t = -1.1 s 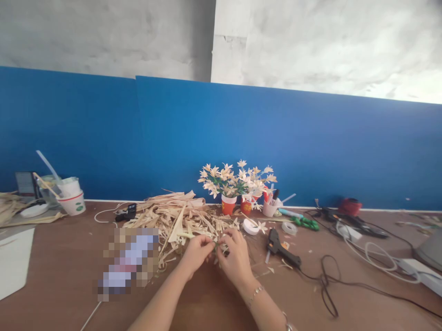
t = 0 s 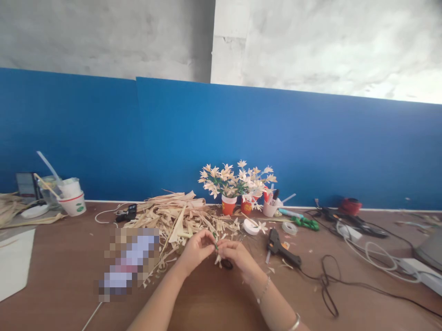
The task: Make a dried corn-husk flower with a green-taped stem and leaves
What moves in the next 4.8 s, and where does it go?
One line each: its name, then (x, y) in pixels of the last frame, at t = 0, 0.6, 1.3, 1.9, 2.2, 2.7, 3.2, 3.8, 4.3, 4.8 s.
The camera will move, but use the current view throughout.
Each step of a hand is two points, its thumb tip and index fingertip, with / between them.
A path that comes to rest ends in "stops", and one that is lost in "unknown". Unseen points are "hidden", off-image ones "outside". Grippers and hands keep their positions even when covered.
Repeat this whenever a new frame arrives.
left hand: (218, 248)/(215, 243) (217, 245)/(214, 250) (216, 249)/(213, 252) (216, 251)/(214, 254) (218, 251)/(216, 254) (218, 248)/(216, 252) (216, 248)/(212, 252) (216, 246)/(214, 250) stops

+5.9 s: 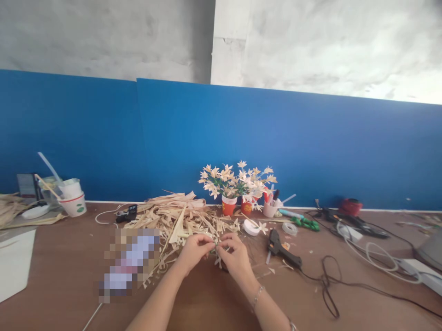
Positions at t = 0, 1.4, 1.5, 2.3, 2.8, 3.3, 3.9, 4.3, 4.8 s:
right hand: (218, 246)/(216, 250) (219, 249)/(218, 254) (216, 250)/(217, 257) (220, 248)/(218, 251) (222, 245)/(220, 249) (216, 247)/(216, 254) (216, 256)/(216, 260) (219, 252)/(216, 257) (214, 257)/(216, 259)

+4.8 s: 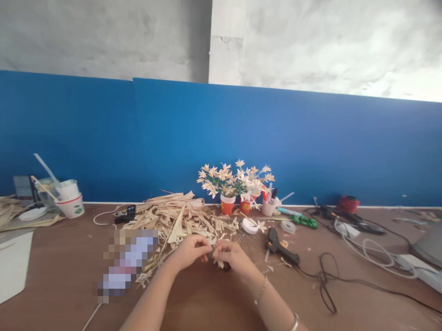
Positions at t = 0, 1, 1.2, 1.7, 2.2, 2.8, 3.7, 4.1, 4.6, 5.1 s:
left hand: (214, 249)/(211, 252) (212, 244)/(211, 246) (216, 242)/(212, 246) (214, 247)/(211, 251) (219, 258)/(216, 259) (217, 252)/(212, 258) (218, 247)/(217, 243) (215, 243)/(217, 241) (217, 244)/(219, 244) (218, 246)/(219, 244)
right hand: (213, 256)/(215, 258) (215, 247)/(217, 252) (214, 246)/(216, 251) (222, 233)/(217, 238) (214, 246)/(211, 246) (214, 259)/(215, 249) (217, 245)/(220, 243) (217, 243)/(221, 244) (217, 243)/(220, 241) (219, 240)/(221, 246)

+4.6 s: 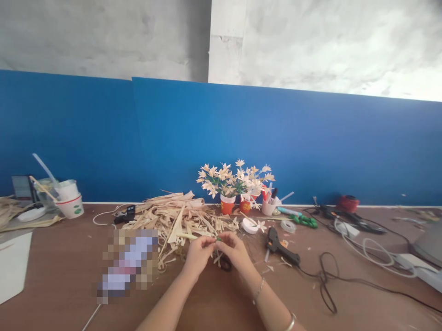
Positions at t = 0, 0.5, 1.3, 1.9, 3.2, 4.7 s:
black hot glue gun: (278, 246) (278, 246) (278, 246) (274, 243) (234, 249) (234, 250)
right hand: (217, 243)/(220, 240) (219, 239)/(221, 246) (217, 247)/(220, 249) (284, 250)/(282, 239) (233, 252)/(235, 253) (232, 252)/(234, 255)

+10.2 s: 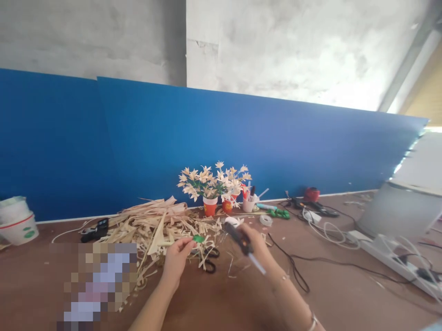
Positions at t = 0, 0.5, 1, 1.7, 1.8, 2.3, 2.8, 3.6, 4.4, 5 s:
corn-husk flower with green-taped stem: (198, 242) (203, 244) (202, 248) (203, 253) (204, 252) (209, 249) (213, 251) (215, 254) (194, 239) (193, 238)
black hot glue gun: (239, 238) (258, 238) (261, 243) stops
left hand: (196, 240)/(195, 240) (200, 243)/(200, 245) (202, 248)/(203, 249) (198, 250)/(202, 253) (200, 249)/(202, 253) (204, 251)/(206, 256) (209, 256)/(213, 260) (208, 251)/(213, 254) (191, 238)/(191, 237) (190, 239)/(190, 237)
right hand: (242, 245)/(238, 235) (261, 242)/(260, 235) (209, 248)/(205, 247) (209, 250)/(205, 254) (209, 248)/(206, 252) (209, 249)/(211, 250) (214, 256)/(217, 256) (216, 251)/(220, 256) (223, 240)/(220, 225) (219, 248)/(215, 251)

